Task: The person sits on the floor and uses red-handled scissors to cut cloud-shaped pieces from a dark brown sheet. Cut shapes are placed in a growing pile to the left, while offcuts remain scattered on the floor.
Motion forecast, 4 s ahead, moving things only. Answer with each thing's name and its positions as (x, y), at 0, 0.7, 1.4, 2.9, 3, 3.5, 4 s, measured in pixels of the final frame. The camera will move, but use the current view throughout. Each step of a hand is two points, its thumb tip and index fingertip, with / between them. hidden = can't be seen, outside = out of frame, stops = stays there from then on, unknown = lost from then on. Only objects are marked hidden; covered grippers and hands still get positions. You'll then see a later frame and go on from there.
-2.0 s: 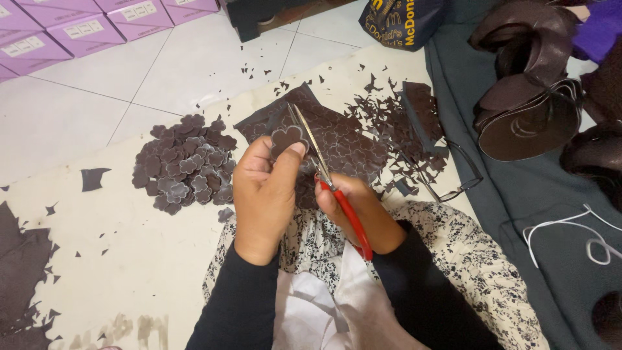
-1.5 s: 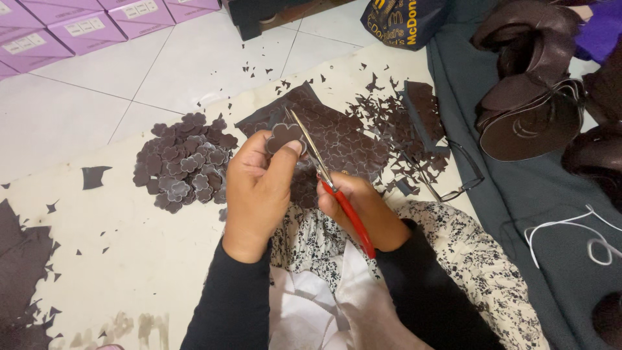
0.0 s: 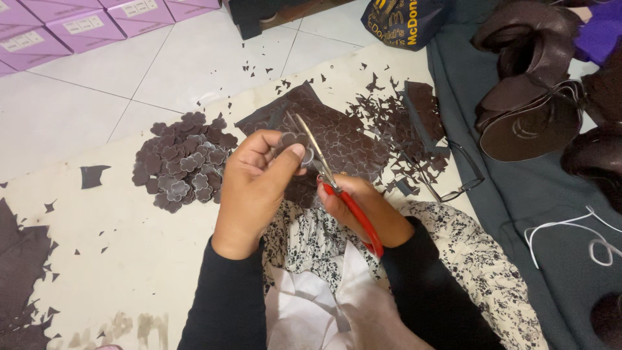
red-handled scissors: (333, 183) (335, 181) (331, 184) (367, 178) (365, 180) (359, 177) (359, 178)
left hand: (297, 149)/(298, 146) (301, 142)/(301, 137) (291, 143)/(294, 144) (328, 197)/(322, 182) (323, 193)/(320, 187) (324, 201)/(321, 199) (322, 172)/(335, 160)
right hand: (325, 200)/(332, 208) (327, 192)/(333, 204) (322, 192)/(338, 210) (355, 182)/(369, 203) (352, 183)/(367, 205) (345, 179)/(360, 198) (341, 180)/(355, 190)

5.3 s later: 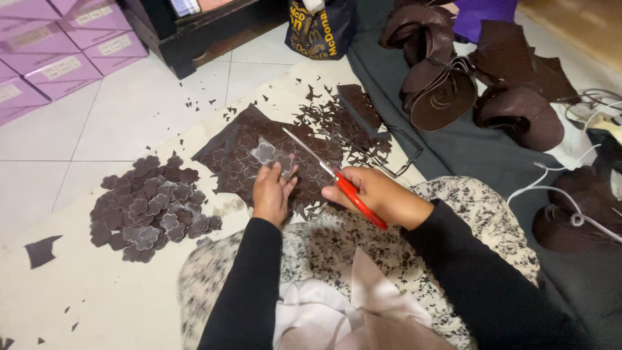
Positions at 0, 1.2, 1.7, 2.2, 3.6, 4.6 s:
red-handled scissors: (336, 177) (310, 114) (279, 159) (283, 163) (285, 170) (287, 164)
brown strip with two cloud outlines: (273, 158) (272, 118) (207, 102) (214, 110) (214, 116) (232, 138)
left hand: (277, 156)/(283, 149) (275, 131)/(279, 129) (234, 120)/(233, 124) (242, 130)/(239, 129) (240, 136)/(234, 129) (253, 135)/(241, 129)
right hand: (324, 193)/(344, 202) (288, 128)/(294, 128) (267, 186)/(275, 179) (269, 180)/(276, 182) (276, 179)/(287, 192) (276, 171)/(281, 188)

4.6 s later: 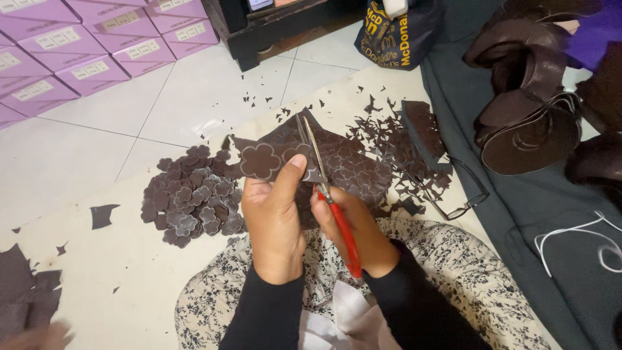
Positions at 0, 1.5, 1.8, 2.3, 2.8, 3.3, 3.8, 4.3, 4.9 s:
red-handled scissors: (328, 194) (324, 202) (323, 208) stops
brown strip with two cloud outlines: (276, 160) (270, 148) (272, 153) (272, 154) (276, 155) (280, 149) (280, 152) (281, 152) (287, 153)
left hand: (297, 160)/(287, 152) (285, 163)/(282, 145) (283, 172)/(273, 141) (285, 175)/(278, 142) (288, 174)/(286, 146) (291, 171)/(266, 126) (291, 174)/(267, 132) (287, 177)/(265, 131) (290, 176)/(275, 136)
right hand: (314, 202)/(317, 215) (311, 214)/(318, 226) (313, 223)/(319, 229) (314, 222)/(325, 232) (312, 226)/(319, 229) (312, 220)/(318, 227) (312, 226)/(321, 229) (317, 226)/(326, 233) (316, 228)/(324, 227)

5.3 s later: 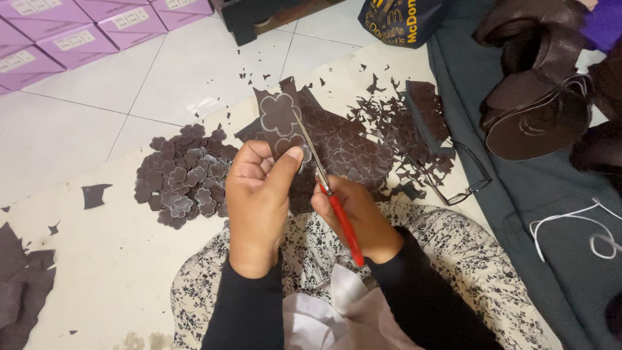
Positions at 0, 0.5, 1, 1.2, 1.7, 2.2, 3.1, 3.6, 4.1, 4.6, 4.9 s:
red-handled scissors: (328, 189) (325, 189) (326, 191) (326, 192) (325, 193) (330, 186) (343, 186) (339, 188) (334, 192) (322, 192) (317, 191)
brown strip with two cloud outlines: (285, 131) (281, 130) (282, 136) (282, 138) (282, 139) (303, 133) (322, 130) (316, 136) (301, 144) (290, 151) (285, 152)
left hand: (293, 151)/(289, 149) (289, 147)/(287, 141) (286, 154)/(291, 155) (286, 152)/(293, 151) (285, 155)/(290, 149) (300, 155)/(307, 154) (314, 149)/(318, 153) (305, 148)/(310, 147) (291, 151)/(281, 171) (283, 159)/(286, 160) (277, 159)/(282, 161)
right hand: (311, 200)/(321, 207) (311, 199)/(321, 209) (313, 205)/(322, 212) (312, 206)/(323, 211) (312, 205)/(323, 213) (317, 203)/(326, 207) (329, 196)/(333, 202) (326, 196)/(335, 205) (320, 199)/(342, 213) (310, 205)/(317, 210) (306, 204)/(316, 213)

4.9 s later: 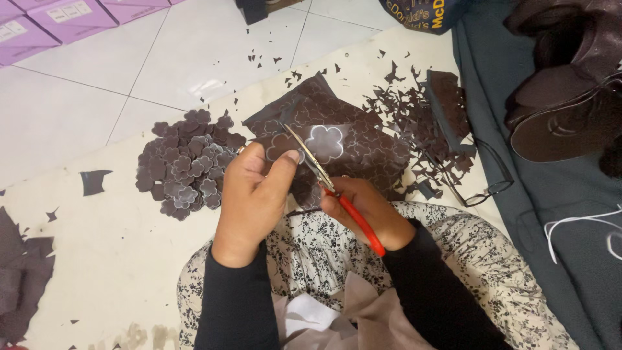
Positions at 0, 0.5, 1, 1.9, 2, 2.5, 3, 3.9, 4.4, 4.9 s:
brown strip with two cloud outlines: (300, 147) (308, 151) (321, 141) (306, 143) (305, 145) (304, 151) (304, 145) (294, 146) (299, 146) (299, 148)
left hand: (292, 154)/(297, 156) (297, 155)/(298, 147) (309, 150)/(301, 150) (290, 145)/(284, 140) (292, 143)/(285, 139) (303, 146)/(292, 141) (305, 149)/(297, 140) (301, 148)/(301, 146) (309, 149)/(315, 146) (311, 152)/(316, 151)

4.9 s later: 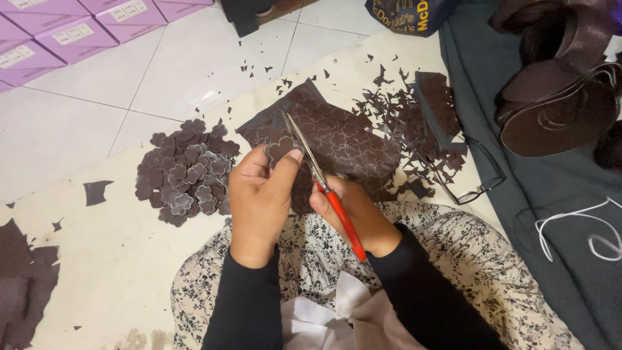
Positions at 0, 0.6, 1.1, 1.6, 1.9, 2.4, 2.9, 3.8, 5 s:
red-handled scissors: (326, 188) (326, 190) (332, 180) (325, 193) (323, 193) (325, 194) (324, 192) (325, 188) (345, 167)
left hand: (294, 155)/(299, 154) (290, 155)/(296, 151) (280, 150)/(283, 143) (287, 156)/(291, 152) (286, 154)/(293, 154) (289, 154)/(297, 153) (288, 152)/(295, 156) (294, 151)/(298, 151) (289, 158)/(295, 150)
right hand: (311, 197)/(321, 205) (311, 201)/(322, 208) (318, 193)/(323, 200) (309, 210)/(321, 208) (308, 208)/(319, 208) (308, 210)/(317, 209) (310, 202)/(320, 210) (309, 197)/(313, 202) (320, 180)/(325, 195)

